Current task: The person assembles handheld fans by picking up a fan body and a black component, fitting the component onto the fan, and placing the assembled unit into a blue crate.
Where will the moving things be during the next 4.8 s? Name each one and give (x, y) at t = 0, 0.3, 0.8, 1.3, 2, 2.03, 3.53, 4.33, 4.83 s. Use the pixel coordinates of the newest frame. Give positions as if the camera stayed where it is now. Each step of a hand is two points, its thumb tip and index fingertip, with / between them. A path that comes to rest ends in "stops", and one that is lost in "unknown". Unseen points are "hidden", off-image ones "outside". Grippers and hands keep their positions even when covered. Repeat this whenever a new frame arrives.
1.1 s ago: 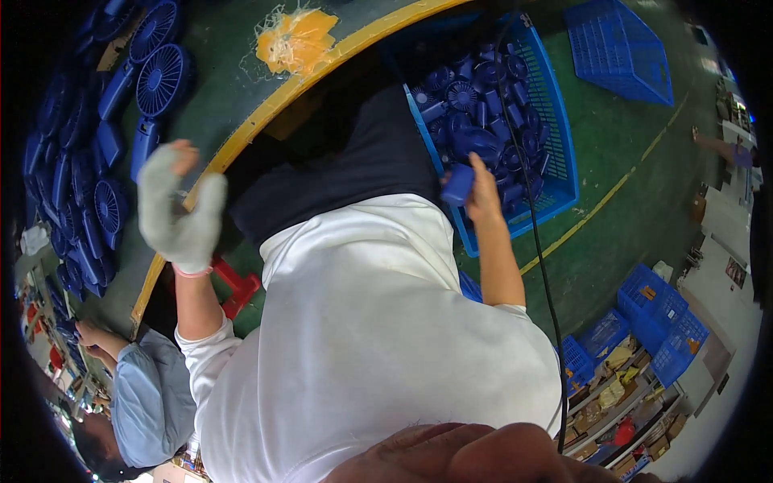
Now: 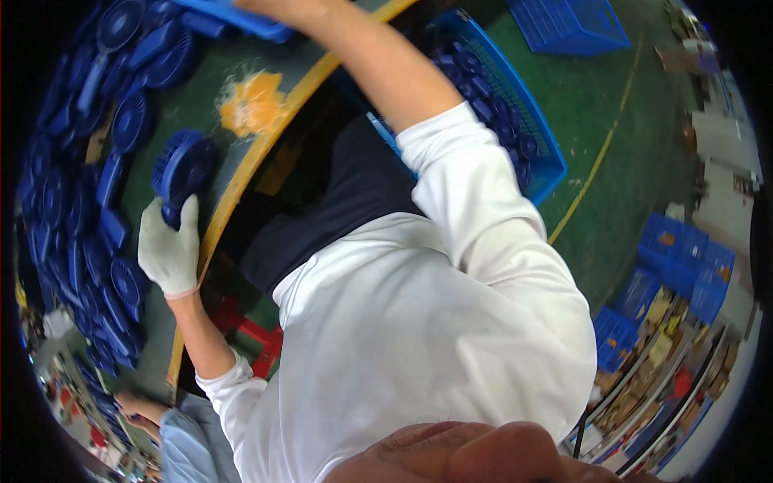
blue handheld fan: (180, 179) (174, 181) (150, 227) (229, 176) (290, 166) (299, 163) hidden hidden hidden
blue handheld fan: (126, 135) (126, 135) (126, 135) (126, 135) (126, 135) (126, 135) (197, 156) (141, 185) (202, 178)
small black component: hidden (217, 134) (231, 247) (250, 215) hidden hidden hidden (219, 201) (225, 224)
left hand: (187, 198)/(160, 198) (183, 199)/(165, 207) (173, 252)/(182, 218) (264, 205)/(255, 201) (255, 187)/(307, 206) (265, 184)/(313, 205) (200, 178)/(169, 177) (167, 210)/(175, 179) (248, 210)/(237, 204)
right hand: outside (233, 159)/(225, 139) (240, 264)/(232, 235) (268, 192)/(265, 202) (275, 201)/(275, 183) (283, 200)/(284, 181) outside (230, 215)/(210, 181) (234, 217)/(231, 217)

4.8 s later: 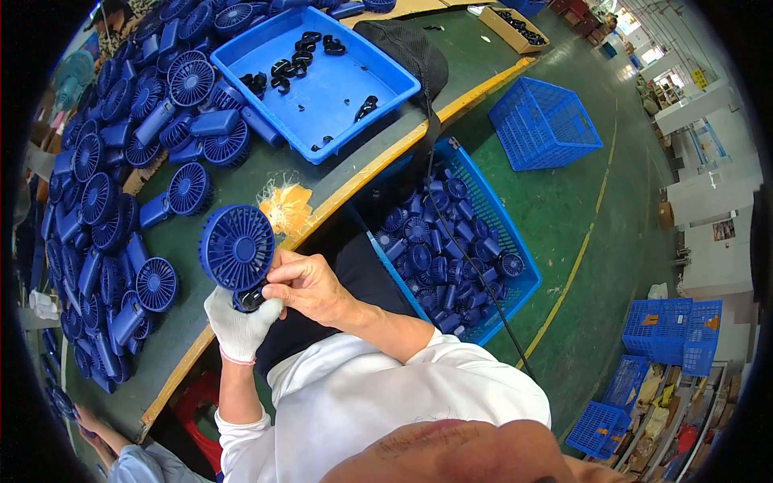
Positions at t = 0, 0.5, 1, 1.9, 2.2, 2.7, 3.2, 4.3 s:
blue handheld fan: (238, 256) (273, 252) (296, 265) (390, 252) (504, 270) hidden hidden hidden
blue handheld fan: (181, 194) (181, 194) (181, 194) (181, 194) (181, 194) (210, 236) (258, 231) (224, 235)
small black component: hidden hidden hidden hidden hidden hidden (314, 55) (250, 256)
left hand: (271, 291)/(262, 285) (259, 277)/(282, 274) (269, 279)/(303, 283) (364, 293)/(346, 267) (233, 314)/(196, 299) (224, 250)/(198, 237) (265, 250)/(237, 246) (264, 259)/(257, 262)
right hand: (263, 293)/(260, 292) (287, 260)/(281, 283) (288, 299)/(284, 274) (398, 245)/(369, 247) (482, 270)/(477, 278) (324, 137)/(326, 133) (310, 66)/(307, 59) (262, 253)/(263, 260)

